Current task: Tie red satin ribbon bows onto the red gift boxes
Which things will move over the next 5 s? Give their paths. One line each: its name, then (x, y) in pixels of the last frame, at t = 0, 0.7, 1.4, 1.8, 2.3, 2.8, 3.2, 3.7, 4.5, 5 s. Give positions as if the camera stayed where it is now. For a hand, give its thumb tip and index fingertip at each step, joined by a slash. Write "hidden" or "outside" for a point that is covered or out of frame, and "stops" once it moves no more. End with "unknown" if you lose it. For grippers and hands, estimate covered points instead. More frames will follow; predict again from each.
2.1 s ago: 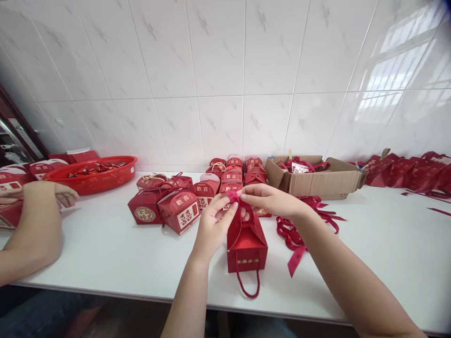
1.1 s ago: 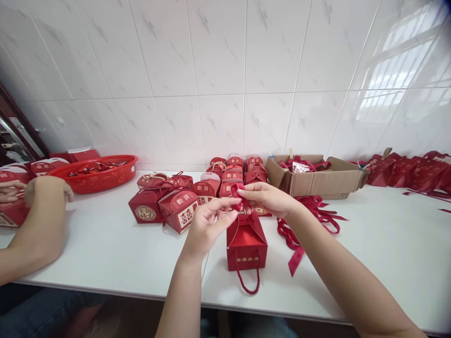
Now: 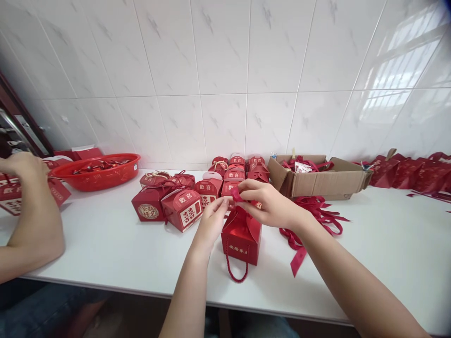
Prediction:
red gift box with rope handles and gold emblem: (242, 238) (241, 247) (240, 229) (245, 226) (241, 226) (253, 237) (257, 244) (262, 258) stops
red satin ribbon: (237, 199) (240, 198) (240, 209) (244, 208) (239, 208) (252, 218) (259, 225) (262, 225) (267, 228) (262, 229)
left hand: (230, 197)/(234, 199) (239, 202)/(239, 203) (215, 200)/(213, 205) (212, 202)/(210, 195) unknown
right hand: (242, 204)/(240, 213) (245, 208)/(242, 218) (276, 213)/(273, 220) (295, 194)/(287, 194) (317, 188)/(315, 183) (266, 218)/(273, 231) (278, 223)/(282, 228) (280, 214)/(276, 222) (276, 217)/(266, 211) (268, 231)/(261, 224)

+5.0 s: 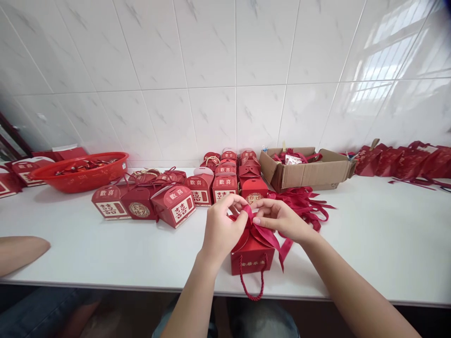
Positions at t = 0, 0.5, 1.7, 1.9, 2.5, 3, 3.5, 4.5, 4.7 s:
red gift box with rope handles and gold emblem: (252, 250) (251, 248) (250, 246) (249, 248) (249, 248) (249, 248) (249, 240) stops
left hand: (243, 211)/(248, 208) (238, 217)/(243, 208) (249, 212)/(246, 211) (244, 202)/(239, 188) (245, 212)/(240, 218) (246, 223)/(243, 218) (243, 215)/(243, 212) (242, 208)/(243, 202) (242, 212)/(243, 212)
right hand: (255, 222)/(249, 216) (253, 219)/(250, 225) (247, 224)/(244, 231) (245, 221)/(246, 231) (246, 219)/(246, 227) (247, 217)/(254, 213) (248, 217)/(245, 213) (247, 211)/(248, 221) (247, 211)/(246, 220)

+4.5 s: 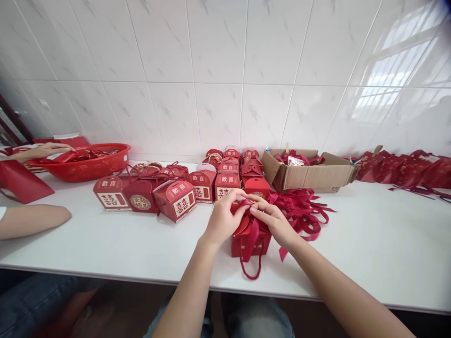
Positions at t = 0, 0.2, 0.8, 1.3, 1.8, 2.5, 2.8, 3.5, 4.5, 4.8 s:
left hand: (246, 205)/(247, 200) (246, 210)/(246, 210) (239, 210)/(245, 211) (241, 210)/(246, 211) (242, 212)/(246, 213) (233, 209)/(242, 208) (236, 213)/(242, 215) (242, 218)/(242, 220) (243, 204)/(240, 216) (248, 213)/(238, 215)
right hand: (251, 209)/(251, 219) (251, 209)/(249, 217) (256, 210)/(251, 208) (258, 212)/(255, 208) (261, 208)/(255, 194) (255, 213)/(246, 213) (254, 213)/(252, 207) (253, 217)/(260, 216) (254, 215)/(261, 217) (255, 212)/(259, 213)

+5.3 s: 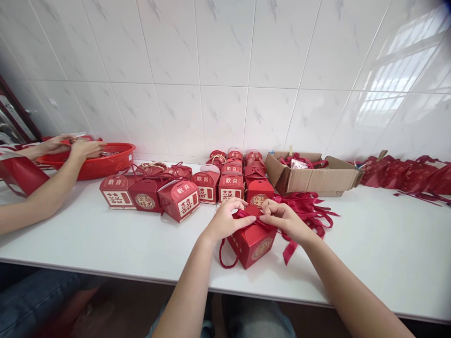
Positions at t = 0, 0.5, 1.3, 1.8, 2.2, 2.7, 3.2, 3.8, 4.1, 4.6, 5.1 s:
red satin ribbon: (256, 218) (256, 215) (257, 217) (256, 218) (255, 217) (255, 216) (255, 215) (255, 216) (251, 218) (249, 219) (247, 220)
left hand: (254, 219)/(242, 219) (253, 212)/(243, 217) (256, 216)/(240, 222) (255, 214)/(243, 221) (256, 215)/(242, 220) (255, 216)/(241, 220) (254, 213)/(242, 221) (251, 208)/(239, 215) (253, 211)/(242, 217) (251, 210)/(241, 217) (250, 208)/(238, 215)
right hand: (260, 217)/(273, 224) (261, 209)/(271, 216) (260, 203)/(267, 211) (266, 232)/(276, 239) (273, 212)/(271, 211) (264, 211)/(260, 204) (263, 211)/(259, 205) (264, 217)/(258, 205) (256, 216)/(254, 219) (253, 220)/(249, 223) (252, 224)/(249, 226)

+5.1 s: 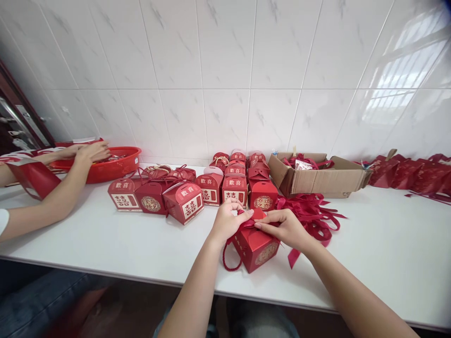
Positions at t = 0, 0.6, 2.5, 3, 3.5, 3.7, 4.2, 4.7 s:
red gift box with rope handles and gold emblem: (256, 246) (260, 244) (450, 212) stops
red satin ribbon: (252, 222) (261, 221) outside stops
left hand: (253, 210)/(242, 218) (254, 207)/(247, 216) (263, 267)/(260, 226) (289, 282)/(270, 247) (285, 280)/(270, 250) (286, 281)/(271, 250) (284, 274)/(269, 245) (290, 291)/(270, 243)
right hand: (256, 226)/(254, 228) (280, 209)/(263, 199) unknown

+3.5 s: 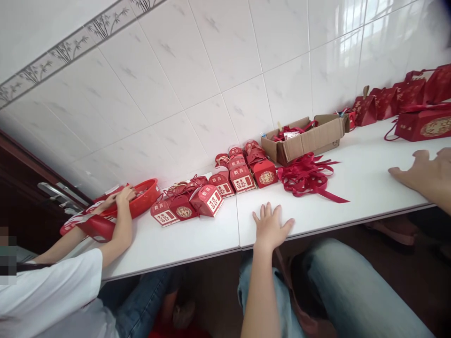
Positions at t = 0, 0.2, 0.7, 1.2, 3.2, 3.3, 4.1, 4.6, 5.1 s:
bunch of red satin ribbons: (307, 176) (307, 176) (307, 176) (307, 176) (336, 152) (326, 146) (328, 159) (321, 164) hidden

